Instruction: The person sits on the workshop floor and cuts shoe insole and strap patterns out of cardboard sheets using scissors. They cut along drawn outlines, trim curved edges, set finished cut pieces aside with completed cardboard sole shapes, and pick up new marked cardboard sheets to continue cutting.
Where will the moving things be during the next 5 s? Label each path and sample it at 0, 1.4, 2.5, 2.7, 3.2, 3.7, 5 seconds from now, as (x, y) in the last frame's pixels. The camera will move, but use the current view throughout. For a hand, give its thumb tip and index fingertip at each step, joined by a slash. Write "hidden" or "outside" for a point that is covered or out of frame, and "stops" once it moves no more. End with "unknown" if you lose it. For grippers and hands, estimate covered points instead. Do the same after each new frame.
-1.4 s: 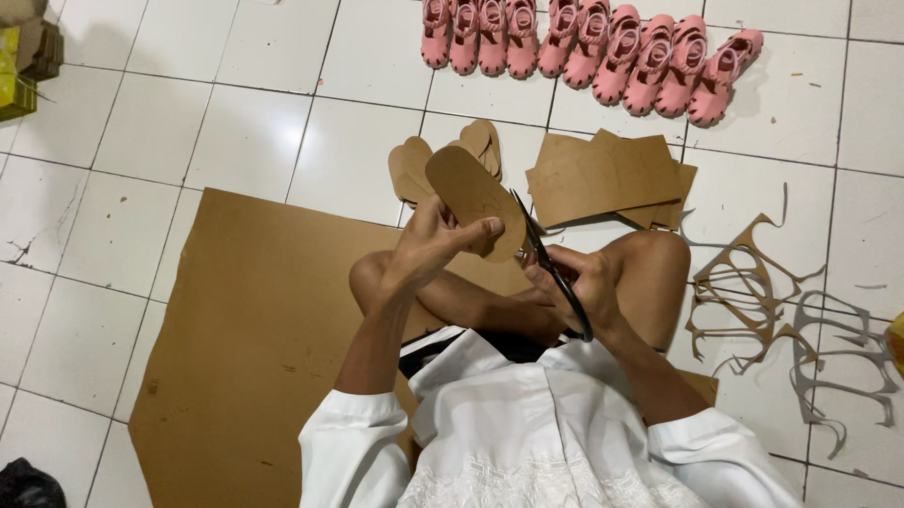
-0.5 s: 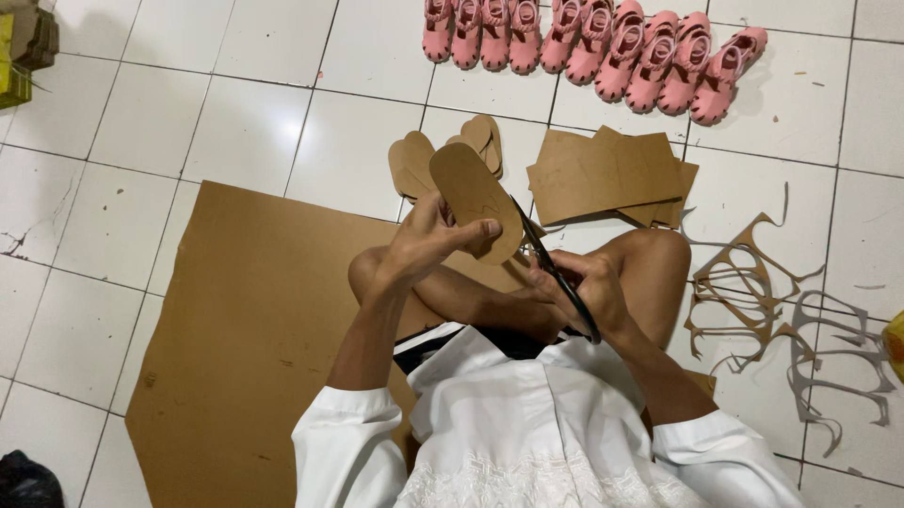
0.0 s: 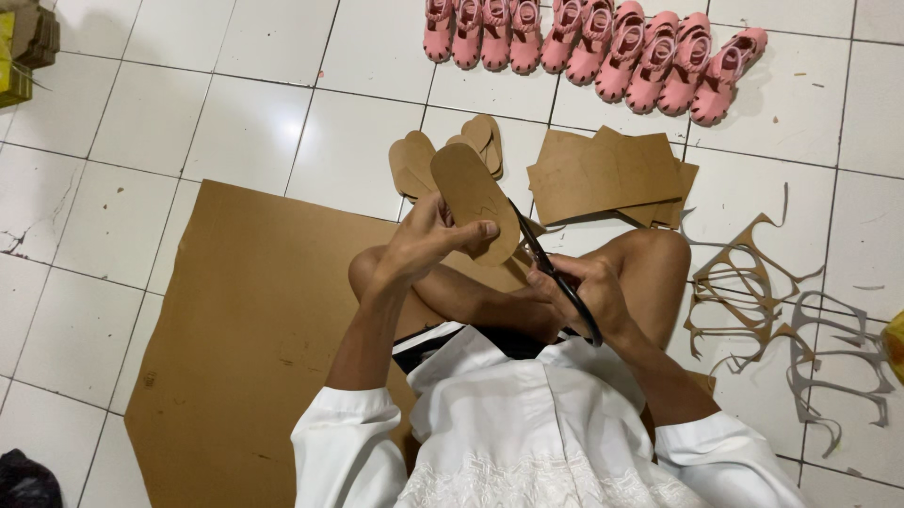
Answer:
black scissors: (548, 265) (528, 257) (616, 322) (615, 311) (578, 277) (573, 272) (557, 272)
rounded cardboard insole: (475, 202) (446, 173) stops
cardboard piece with traced insole outline: hidden (510, 217) (551, 267) (527, 294) (546, 285) (501, 208) (494, 186)
left hand: (493, 229)/(488, 220) (516, 243)/(503, 213) (540, 275)/(542, 264) (535, 264)/(542, 248) (553, 293)/(544, 270) (509, 227)/(498, 208) (504, 213)/(482, 179)
right hand: (532, 274)/(534, 276) (529, 265)/(539, 241) (589, 311)/(595, 304) (596, 295)/(592, 292) (552, 282)/(560, 268) (558, 277)/(557, 269) (541, 278)/(539, 269)

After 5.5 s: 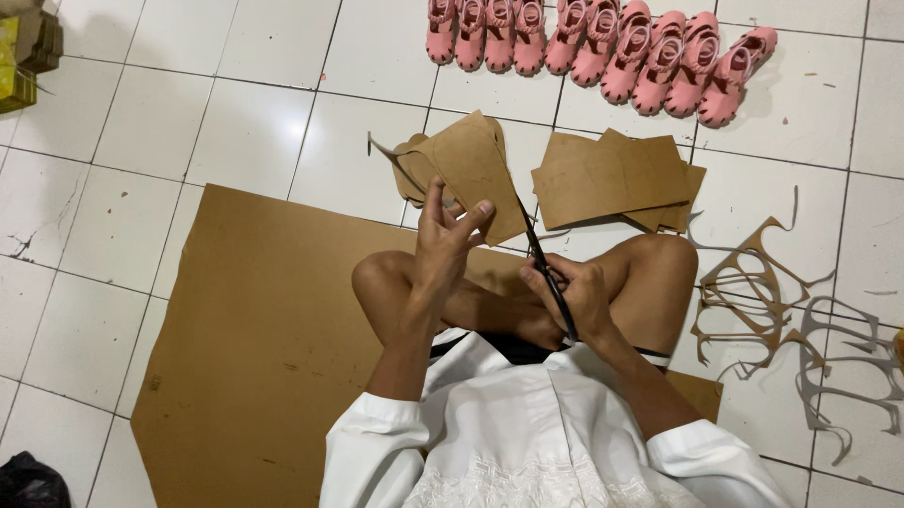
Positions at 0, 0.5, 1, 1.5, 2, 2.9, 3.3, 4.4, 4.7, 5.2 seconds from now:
black scissors: (541, 262) (549, 262) (553, 260) (556, 262) (560, 260) (560, 261) (558, 259) (563, 259) stops
cardboard piece with traced insole outline: (476, 179) (488, 192) (492, 192) (501, 192) (509, 209) (516, 233) (518, 235) (523, 253) (521, 254) (518, 261)
left hand: (489, 205)/(463, 171) (499, 221)/(477, 191) (502, 222)/(482, 191) (510, 223)/(488, 187) (505, 211)/(491, 191) (507, 217)/(497, 203) (508, 220)/(498, 209) (519, 235)/(518, 215) (521, 239)/(521, 217) (523, 244)/(524, 222)
right hand: (524, 270)/(530, 267) (528, 267)/(533, 265) (533, 265)/(535, 260) (539, 265)/(539, 264) (539, 266)/(536, 241) (552, 271)/(544, 241) (555, 268)/(544, 251) (552, 269)/(548, 247) (552, 271)/(549, 254) (553, 274)/(551, 257)

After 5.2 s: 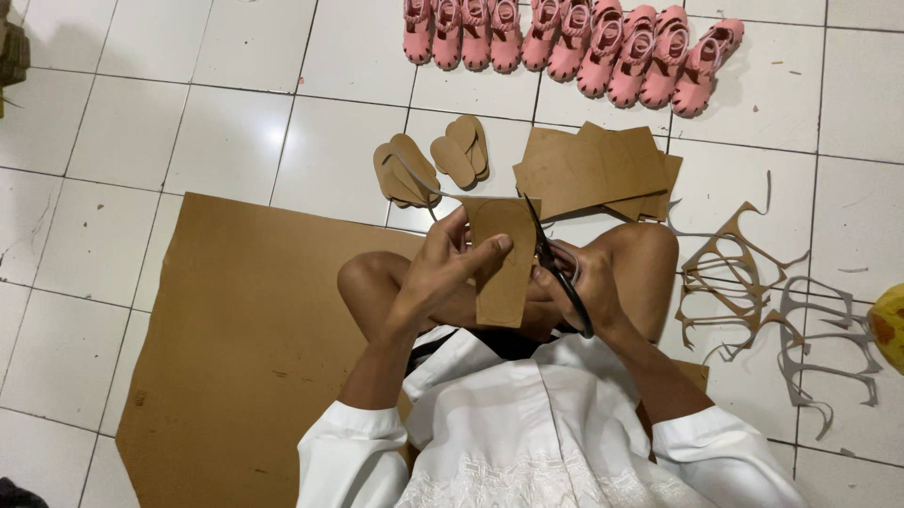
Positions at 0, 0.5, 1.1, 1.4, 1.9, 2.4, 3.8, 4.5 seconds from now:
black scissors: (548, 260) (549, 263) (547, 268) (547, 270) (524, 235) (519, 223) (521, 226) (526, 231)
cardboard piece with traced insole outline: (501, 258) (501, 266) (492, 269) (488, 268) (468, 215) (458, 213) (449, 195) (450, 202)
left hand: (506, 241)/(506, 219) (511, 252)/(512, 233) (506, 258)/(505, 235) (504, 259)/(506, 235) (507, 233)/(461, 184) (476, 206)/(456, 172) (465, 196)/(467, 188) (476, 201)/(475, 199)
right hand: (537, 270)/(535, 253) (535, 273)/(532, 257) (536, 281)/(539, 272) (536, 285)/(538, 273) (504, 240)/(508, 250) (500, 229)/(502, 225) (502, 235)/(508, 238) (506, 235)/(509, 234)

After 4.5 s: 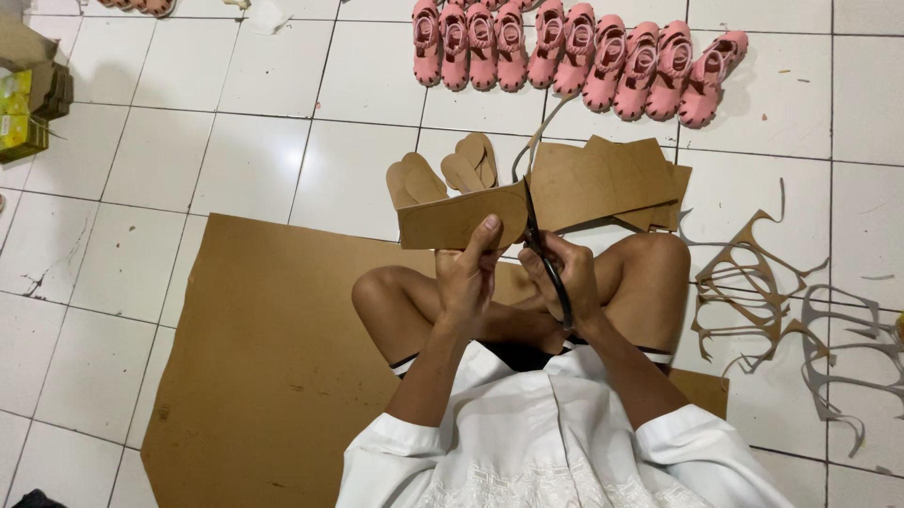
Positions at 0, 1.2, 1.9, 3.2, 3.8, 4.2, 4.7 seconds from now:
black scissors: (538, 246) (534, 248) (530, 250) (534, 266) (536, 271) stops
cardboard piece with traced insole outline: (463, 219) (458, 210) (460, 202) (472, 213) (476, 219) (488, 221) (493, 225)
left hand: (489, 217)/(487, 216) (492, 219)/(490, 211) (488, 223)/(473, 203) (494, 239)/(485, 216) (495, 241)/(489, 218) (491, 236)/(485, 207) (494, 238)/(491, 211)
right hand: (519, 250)/(522, 249) (515, 255)/(516, 247) (513, 256)/(519, 262) (515, 275)/(522, 267) (520, 278)/(526, 271) (521, 280)/(522, 268) (528, 282)/(533, 280)

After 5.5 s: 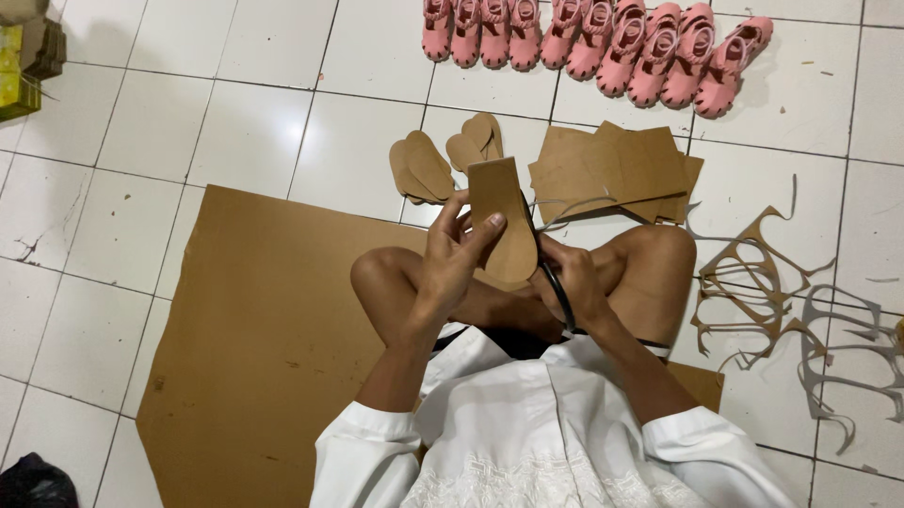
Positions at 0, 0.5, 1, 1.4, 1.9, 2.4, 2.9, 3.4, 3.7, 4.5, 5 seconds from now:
black scissors: (544, 261) (553, 267) (560, 276) (557, 276) (566, 282) (563, 277) (557, 265) (555, 261) (555, 260) (554, 264) (550, 235)
cardboard piece with traced insole outline: (503, 219) (510, 227) (516, 230) (507, 234) (521, 246) (521, 246) (524, 258) (523, 264) (523, 271) (505, 272) (502, 222)
left hand: (496, 218)/(492, 194) (507, 225)/(502, 203) (511, 223)/(504, 199) (495, 211)/(493, 191) (512, 222)/(510, 201) (513, 225)/(512, 200) (521, 232)/(520, 204) (523, 237)/(526, 215) (526, 245)/(528, 225) (522, 247)/(527, 222) (516, 240)/(483, 186)
right hand: (528, 264)/(523, 245) (542, 269)/(529, 251) (542, 275)/(536, 262) (539, 271)/(524, 251) (537, 266)/(530, 252) (541, 267)/(535, 256) (534, 268)/(537, 257) (541, 266)/(537, 254) (544, 266)/(538, 251) (540, 275)/(538, 257) (534, 233)/(531, 239)

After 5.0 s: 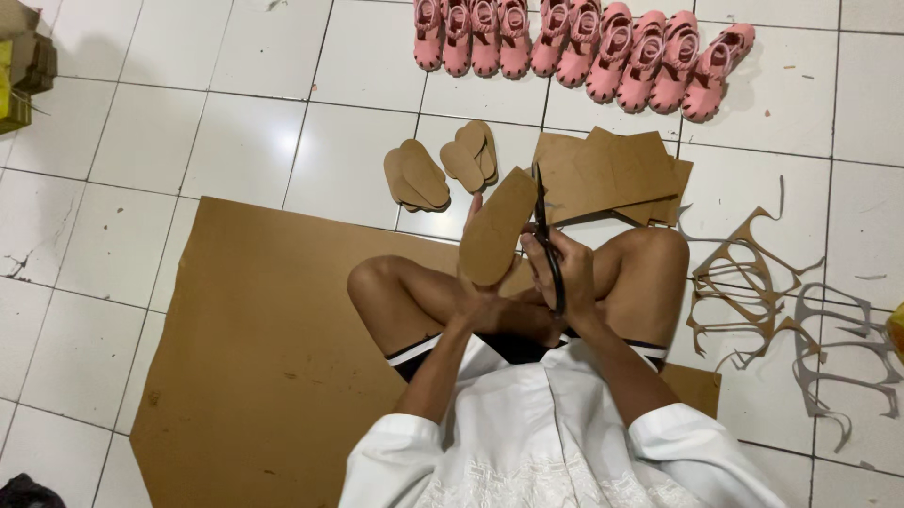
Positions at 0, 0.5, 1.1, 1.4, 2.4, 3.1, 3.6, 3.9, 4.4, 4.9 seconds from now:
black scissors: (544, 240) (530, 225) (532, 233) (534, 236) (523, 231) (528, 238) (530, 241) (532, 240) (535, 245) (535, 247)
cardboard piece with traced insole outline: (496, 229) (480, 228) (472, 231) (470, 229) (459, 224) (455, 222) (458, 224) (456, 217) (454, 208) (451, 200)
left hand: (510, 246)/(476, 193) (501, 216)/(476, 188) (496, 222)/(477, 187) (493, 222)/(478, 186) (482, 216)/(472, 187) (480, 217)/(478, 189) (484, 222)/(480, 194) (484, 219)/(483, 196) (482, 214)/(485, 191) (483, 211)/(482, 196)
right hand: (528, 238)/(525, 245) (513, 229)/(515, 242) (515, 239)/(514, 245) (517, 242)/(517, 245) (503, 238)/(507, 234) (508, 245)/(513, 249) (512, 247)/(515, 247) (514, 249)/(518, 251) (515, 251)/(515, 241) (517, 257)/(520, 248)

